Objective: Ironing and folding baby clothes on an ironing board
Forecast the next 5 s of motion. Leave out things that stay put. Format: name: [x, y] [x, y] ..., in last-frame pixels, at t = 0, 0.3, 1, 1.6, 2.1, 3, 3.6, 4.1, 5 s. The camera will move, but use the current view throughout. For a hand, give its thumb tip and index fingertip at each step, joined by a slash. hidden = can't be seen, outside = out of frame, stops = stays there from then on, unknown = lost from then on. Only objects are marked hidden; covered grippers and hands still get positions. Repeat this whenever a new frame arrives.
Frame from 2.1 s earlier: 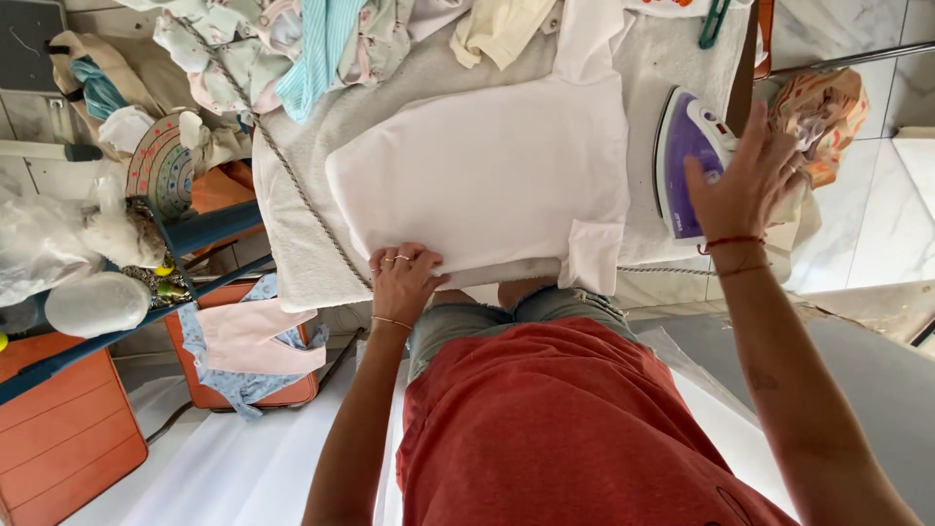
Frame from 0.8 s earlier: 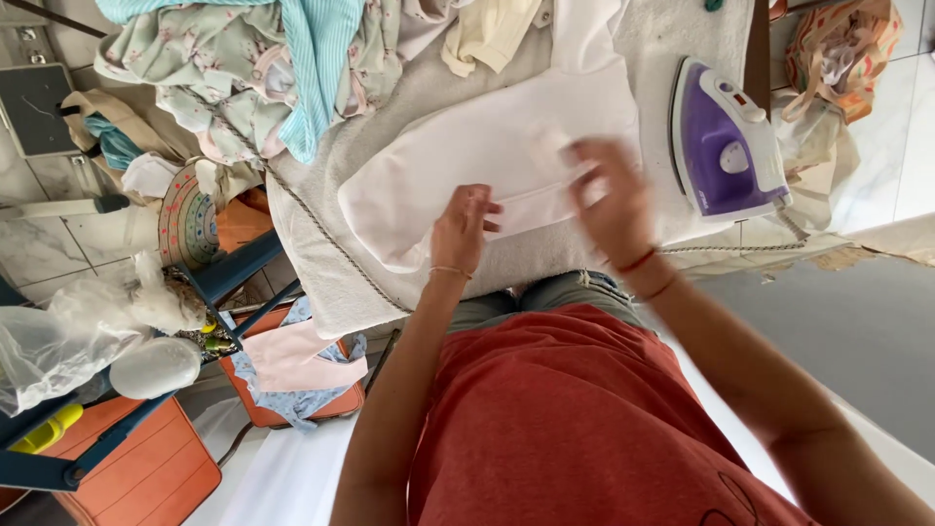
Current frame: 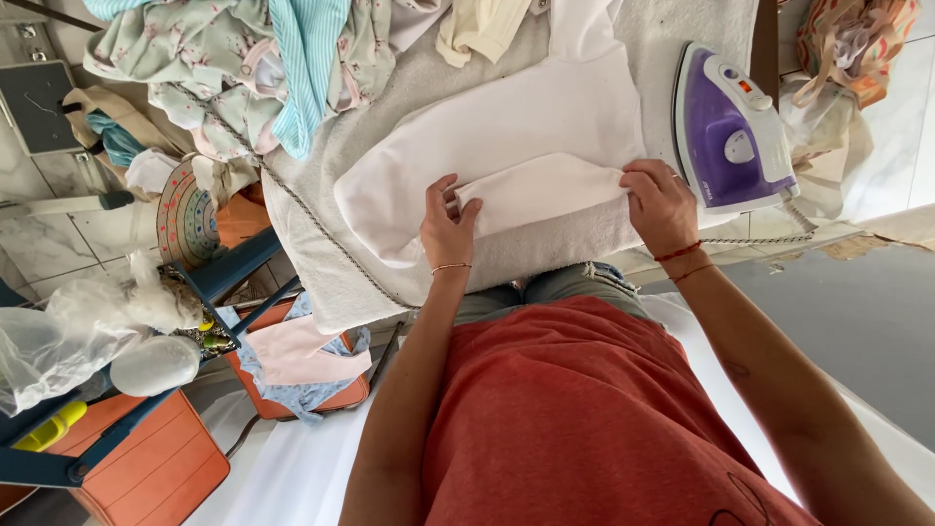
white long-sleeved baby bodysuit: [497, 158] [495, 151] [497, 153] [502, 154] [501, 153] [510, 180] [489, 188] [500, 184] [498, 184]
left hand: [477, 203]/[454, 180] [491, 195]/[503, 184] [495, 252]/[473, 206] [488, 256]/[471, 208] [420, 141]/[398, 122] [421, 189]/[438, 190] [600, 101]/[577, 127] [464, 166]/[434, 159] [455, 187]/[436, 169]
right hand: [636, 178]/[624, 185] [627, 197]/[609, 180] [533, 213]/[528, 200] [562, 213]/[573, 218] [575, 51]/[606, 23] [626, 132]/[642, 143] [599, 159]/[602, 137] [585, 155]/[592, 130] [601, 116]/[606, 111]

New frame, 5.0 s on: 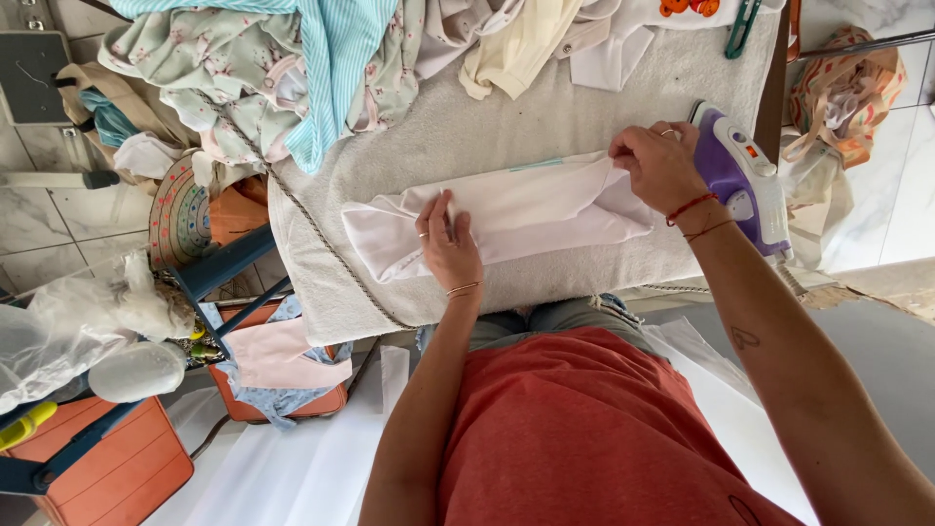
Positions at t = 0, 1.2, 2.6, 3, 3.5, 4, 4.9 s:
white long-sleeved baby bodysuit: [504, 212] [502, 213] [574, 191] [567, 205] [585, 205] [587, 201] [635, 217]
left hand: [463, 213]/[447, 194] [369, 234]/[344, 241] [565, 203]/[542, 160] [557, 227]/[522, 165] [556, 231]/[523, 166] [553, 264]/[522, 169] [619, 261]/[607, 237]
right hand: [612, 159]/[618, 154] [422, 245]/[432, 243] [569, 191]/[577, 153] [585, 185]/[593, 151] [611, 266]/[620, 263] [569, 264]/[594, 274] [692, 174]/[607, 204]

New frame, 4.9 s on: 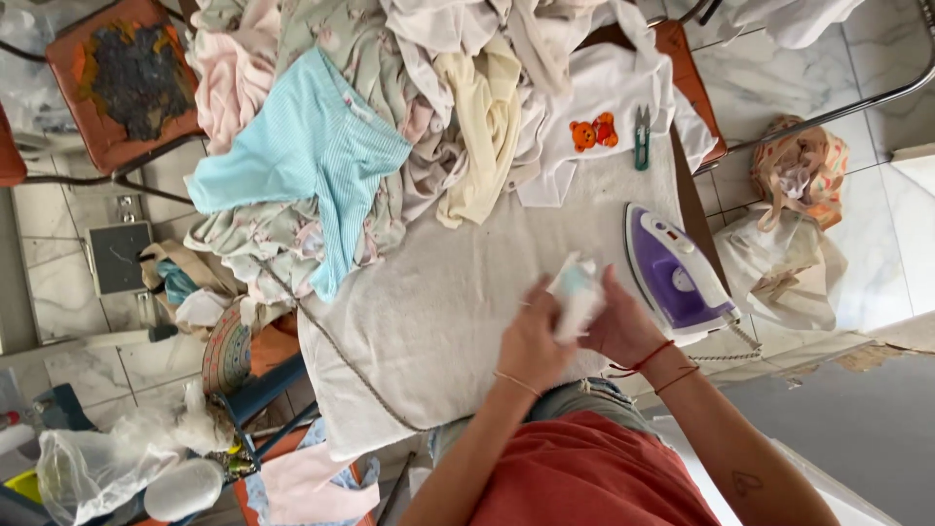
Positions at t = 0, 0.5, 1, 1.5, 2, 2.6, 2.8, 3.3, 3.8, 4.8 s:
white long-sleeved baby bodysuit: [576, 297] [589, 232] [624, 95] stops
turquoise striped baby pants: [318, 153] [318, 153] [318, 153] [318, 153] [318, 153] [313, 189] [332, 220] [523, 298] [484, 279] [480, 291]
left hand: [571, 334]/[559, 316] [560, 282]/[511, 222] [522, 337]/[503, 307] [402, 232]/[389, 211] [384, 193]/[379, 185] [353, 137]/[354, 153] [418, 287]/[417, 280] [446, 299]/[422, 287] [462, 345]/[437, 342] [597, 376]/[599, 327]
right hand: [607, 258]/[556, 290] [641, 257]/[644, 254] [659, 101]/[649, 105] [658, 177]/[661, 152] [512, 318]/[505, 280] [520, 374]/[506, 353] [515, 412]/[516, 332] [554, 234]/[552, 221] [584, 298]/[597, 286] [682, 297]/[678, 280]

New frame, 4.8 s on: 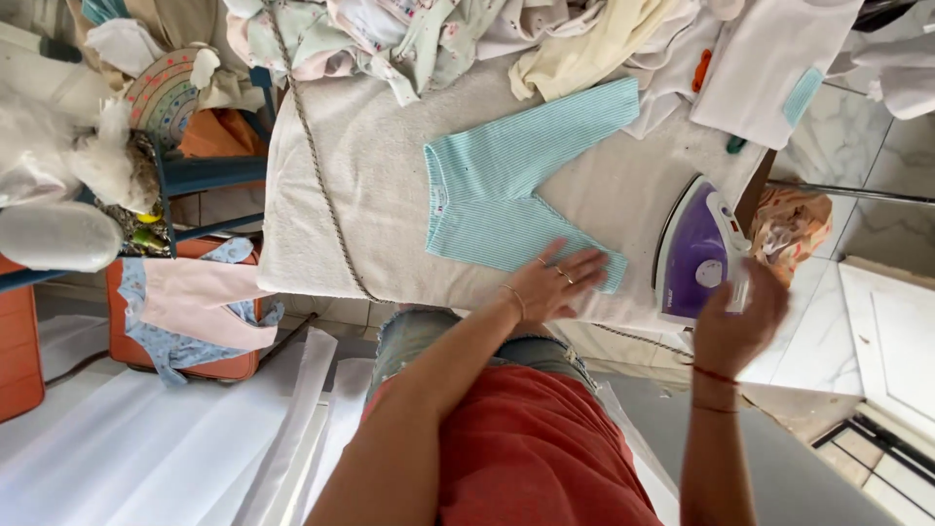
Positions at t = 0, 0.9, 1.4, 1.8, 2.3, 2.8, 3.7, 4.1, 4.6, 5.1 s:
purple and white iron: [701, 253] [536, 253] [520, 244] [507, 246] [494, 247] [500, 240] [515, 257] [623, 305] [680, 267] [686, 255]
turquoise striped baby pants: [511, 190] [511, 190] [491, 165] [486, 165] [480, 167] [473, 169] [486, 178] [486, 178] [509, 181] [545, 303]
left hand: [579, 319]/[609, 274] [444, 239]/[422, 232] [430, 234]/[420, 230] [429, 237]/[420, 230] [428, 239]/[418, 232] [443, 244]/[410, 229] [302, 276]/[323, 271] [425, 189]/[410, 178] [463, 148]/[447, 150] [498, 375]/[512, 371]
right hand: [735, 281]/[743, 262] [521, 276]/[520, 233] [500, 261]/[501, 217] [487, 265]/[483, 225] [480, 268]/[467, 227] [486, 258]/[487, 212] [502, 271]/[507, 233] [615, 310]/[636, 279] [681, 260]/[766, 218] [597, 286]/[593, 283]

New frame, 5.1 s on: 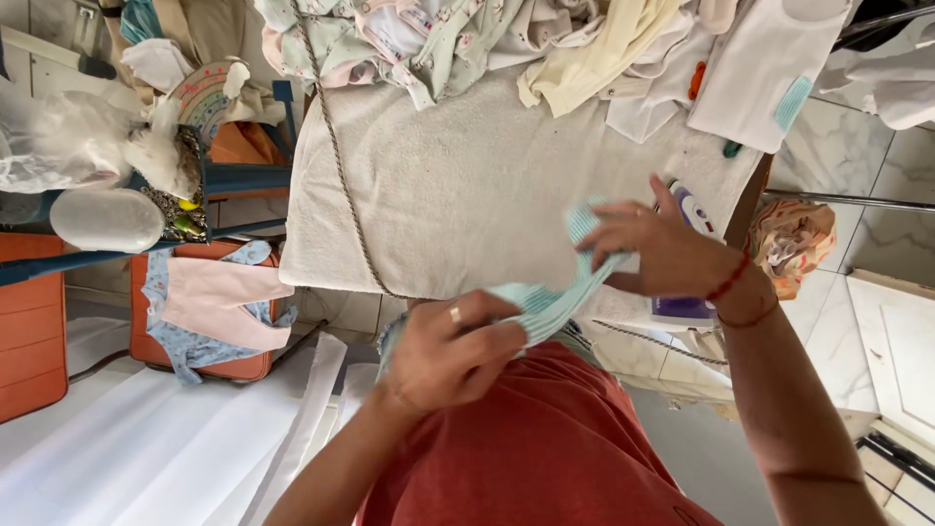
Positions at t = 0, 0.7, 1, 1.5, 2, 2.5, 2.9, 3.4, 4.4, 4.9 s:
purple and white iron: [684, 251] [684, 251] [684, 251] [684, 251] [684, 251] [684, 254] [588, 240] [526, 222] [495, 208] [504, 189]
turquoise striped baby pants: [555, 292] [481, 216] stops
left hand: [515, 344]/[528, 340] [462, 175]/[475, 158] [489, 215]/[491, 185] [511, 227]/[518, 192] [560, 279]/[580, 230] [532, 223]/[543, 222] [478, 180]/[459, 171] [435, 178]/[414, 170] stops
right hand: [603, 278]/[600, 275] [589, 257]/[599, 258] [591, 249]/[602, 251] [588, 271]/[607, 250] [594, 269]/[624, 248] [692, 244]/[730, 234] [579, 257]/[588, 220] [510, 235]/[514, 196] [476, 225]/[476, 189] [481, 197]/[486, 157]

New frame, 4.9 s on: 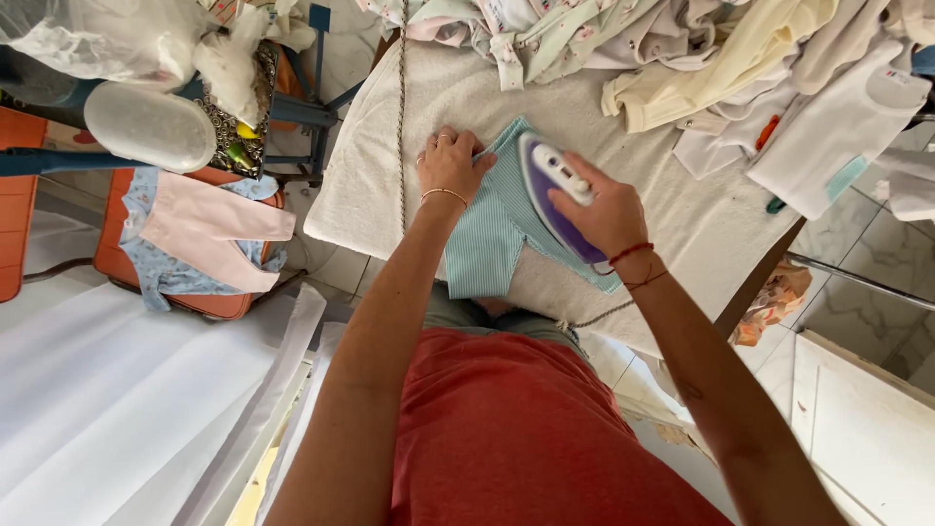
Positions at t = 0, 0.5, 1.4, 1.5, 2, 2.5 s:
purple and white iron: [562, 193] [570, 219] [676, 283] [671, 292] stops
turquoise striped baby pants: [504, 212] [504, 212] [533, 233] [508, 245] [216, 310] [178, 279]
left hand: [493, 159]/[474, 154] [492, 158]/[473, 154] [501, 249]/[490, 225] [456, 295]/[448, 277] [129, 448]/[114, 451] [74, 306]/[47, 303]
right hand: [549, 198]/[563, 158] [563, 226]/[570, 186] [681, 282]/[728, 254] [674, 297]/[744, 255] [404, 320]/[406, 273] [328, 333]/[325, 281]

